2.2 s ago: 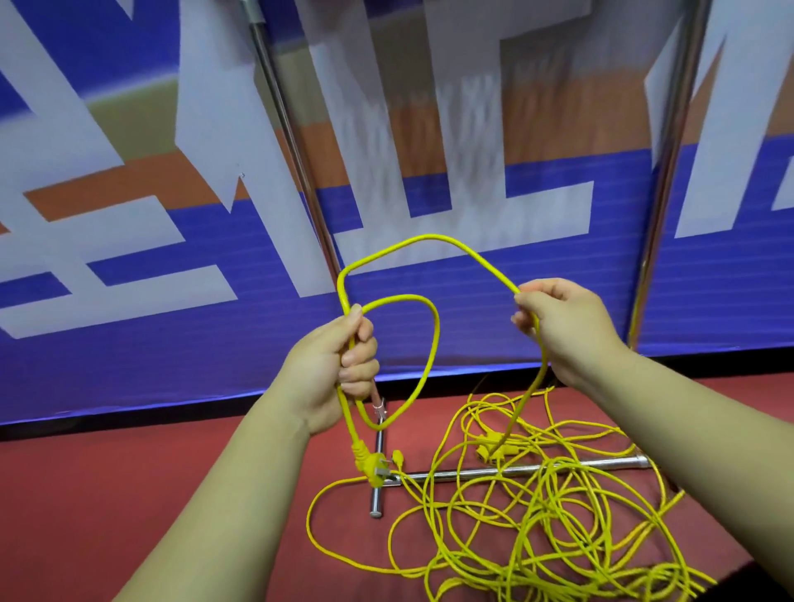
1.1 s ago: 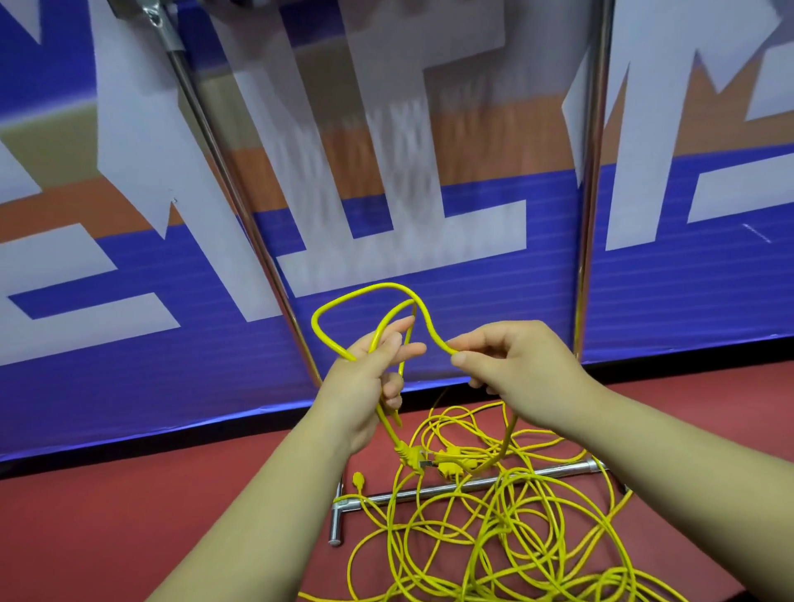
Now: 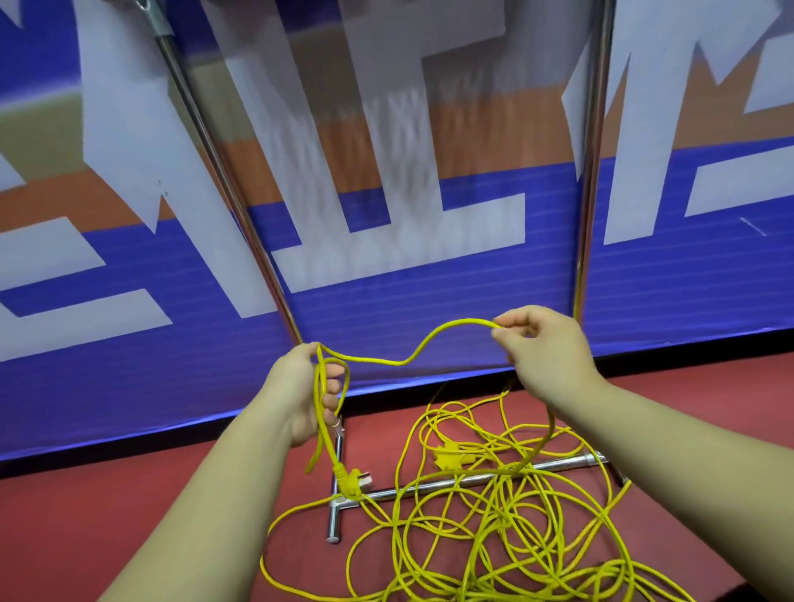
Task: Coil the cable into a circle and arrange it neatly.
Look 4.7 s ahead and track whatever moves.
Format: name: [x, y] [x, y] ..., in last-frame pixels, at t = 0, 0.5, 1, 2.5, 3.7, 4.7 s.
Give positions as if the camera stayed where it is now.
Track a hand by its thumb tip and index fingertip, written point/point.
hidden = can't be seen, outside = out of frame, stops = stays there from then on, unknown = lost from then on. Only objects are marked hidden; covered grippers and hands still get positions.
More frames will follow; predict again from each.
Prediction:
yellow extension cable: [341, 379] [359, 374] [388, 379] [358, 387] [417, 399] [381, 378]
left hand: [321, 346]/[341, 375] [328, 324]/[345, 334] [367, 327]/[384, 328] [336, 338]/[351, 350] [388, 334]/[385, 354] [311, 321]/[297, 350]
right hand: [497, 328]/[496, 328] [458, 417]/[456, 417] [441, 451]/[438, 452] [455, 351]/[451, 349] [464, 335]/[482, 333] [469, 353]/[472, 346]

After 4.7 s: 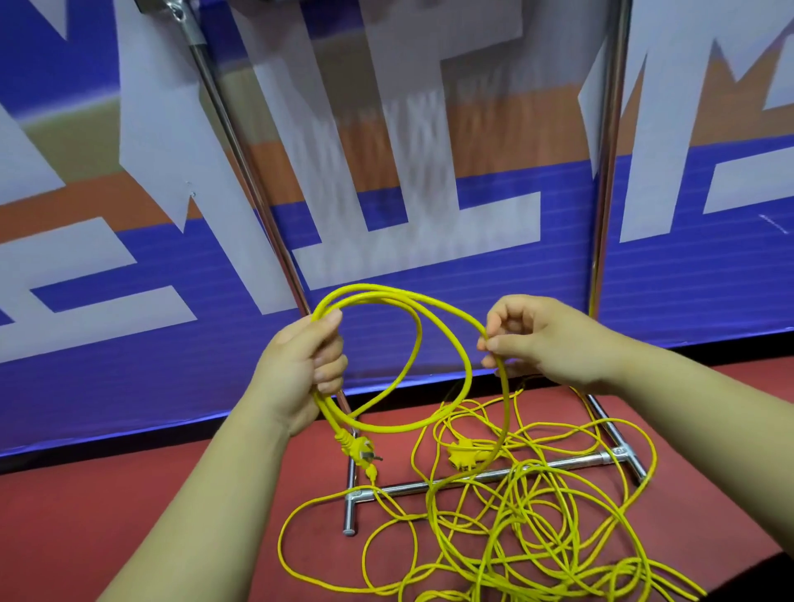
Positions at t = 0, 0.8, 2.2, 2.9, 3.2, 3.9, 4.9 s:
yellow extension cable: [403, 366] [410, 372] [383, 333] [328, 386] [329, 390] [348, 404] [415, 399]
left hand: [337, 312]/[325, 338] [359, 311]/[366, 335] [358, 297]/[364, 303] [302, 327]/[310, 347] [303, 324]/[305, 341] [342, 335]/[348, 341] [423, 364]/[430, 374]
right hand: [488, 344]/[491, 337] [511, 315]/[514, 309] [439, 432]/[454, 409] [498, 365]/[491, 364] [478, 415]/[462, 415] [459, 452]/[435, 451] [461, 380]/[455, 366]

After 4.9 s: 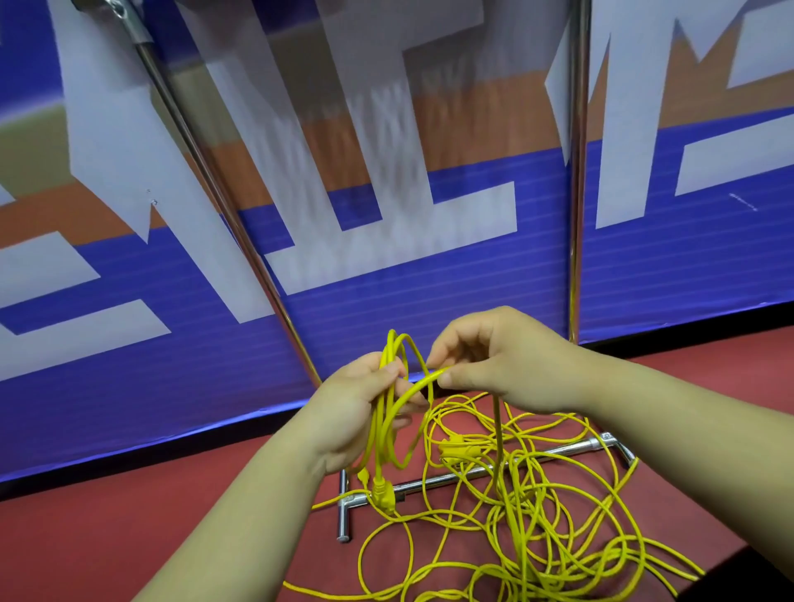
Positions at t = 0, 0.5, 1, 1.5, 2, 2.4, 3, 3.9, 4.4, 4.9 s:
yellow extension cable: [392, 403] [423, 417] [367, 362] [339, 367] [384, 397] [432, 391] [360, 346] [294, 404] [290, 386] [326, 387]
left hand: [400, 366]/[407, 376] [413, 358]/[408, 375] [298, 305]/[310, 315] [251, 315]/[259, 326] [391, 392]/[393, 379] [448, 397]/[456, 403] [335, 306]/[340, 308] [264, 344]/[268, 362] [245, 327]/[251, 350] [286, 333]/[287, 359]
right hand: [438, 381]/[429, 367] [443, 345]/[455, 327] [468, 438]/[468, 411] [442, 449]/[417, 433] [428, 329]/[413, 307] [449, 277]/[444, 256] [421, 459]/[430, 437] [458, 360]/[464, 351] [453, 344]/[450, 351] [437, 371]/[421, 392]

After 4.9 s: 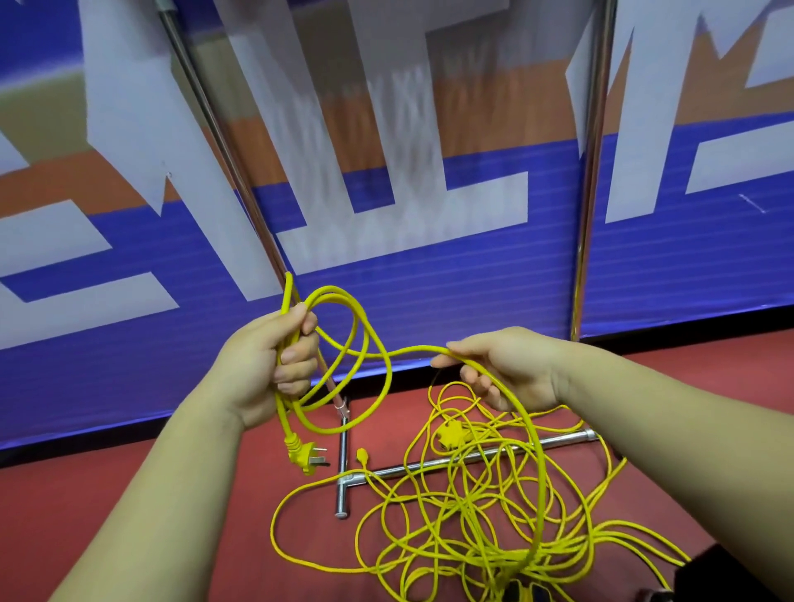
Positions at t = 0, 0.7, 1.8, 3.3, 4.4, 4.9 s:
yellow extension cable: [341, 360] [327, 347] [324, 351] [423, 361] [416, 345] [441, 379]
left hand: [306, 305]/[306, 330] [263, 285]/[284, 312] [283, 285]/[295, 300] [417, 303]/[429, 314] [384, 289]/[382, 310] [454, 380]/[453, 371]
right hand: [448, 351]/[432, 370] [456, 341]/[449, 342] [452, 406]/[447, 410] [461, 333]/[448, 329] [477, 362]/[484, 346] [469, 289]/[479, 282]

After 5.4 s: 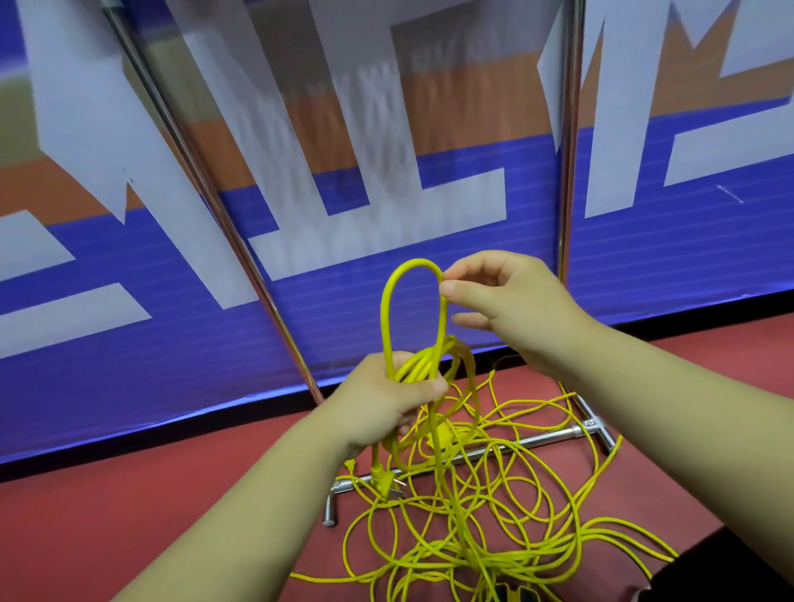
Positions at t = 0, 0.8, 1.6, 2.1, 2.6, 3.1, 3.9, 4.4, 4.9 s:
yellow extension cable: [428, 379] [328, 335] [320, 362] [323, 373] [337, 360] [374, 384] [290, 353] [304, 403] [327, 388]
left hand: [446, 384]/[437, 390] [302, 295]/[298, 301] [272, 294]/[292, 317] [296, 301]/[306, 323] [326, 313]/[319, 332] [383, 328]/[390, 343] [268, 298]/[277, 305] [287, 330]/[304, 353] [331, 329]/[335, 347]
right hand: [441, 287]/[444, 283] [383, 458]/[391, 435] [465, 367]/[458, 366] [436, 440]/[417, 449] [469, 325]/[470, 318] [408, 375]/[416, 363] [421, 367]/[433, 357] [467, 367]/[464, 367] [424, 397]/[412, 399]

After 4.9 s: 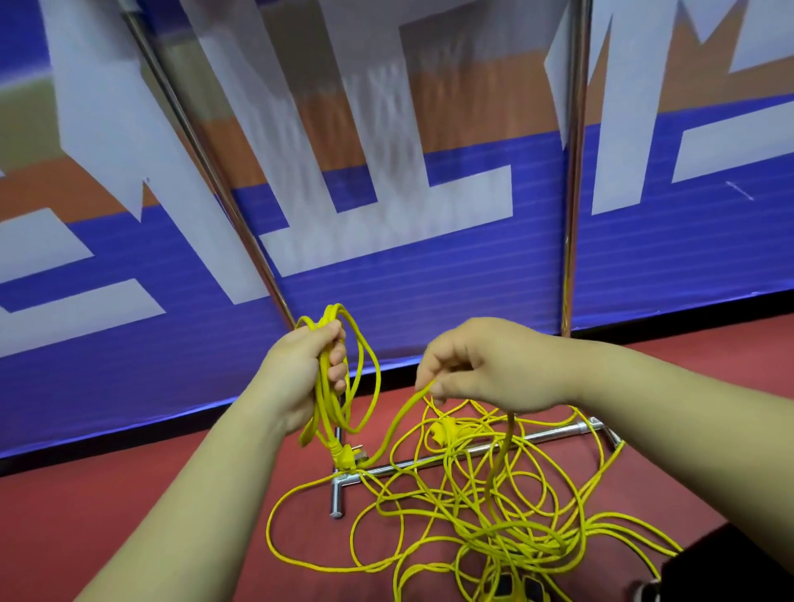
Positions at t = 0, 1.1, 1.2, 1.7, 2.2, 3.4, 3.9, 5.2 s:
yellow extension cable: [337, 379] [417, 405] [416, 405] [403, 373] [405, 378] [356, 313] [288, 369] [288, 395]
left hand: [340, 322]/[345, 339] [404, 332]/[417, 362] [402, 320]/[421, 360] [387, 320]/[379, 336] [417, 369]/[416, 363] [335, 292]/[339, 295] [292, 314]/[302, 322] [277, 335]/[277, 342]
right hand: [431, 387]/[420, 389] [457, 286]/[451, 284] [457, 287]/[461, 288] [458, 341]/[471, 330] [438, 318]/[441, 302] [431, 441]/[445, 413] [425, 336]/[433, 326] [463, 398]/[453, 387]

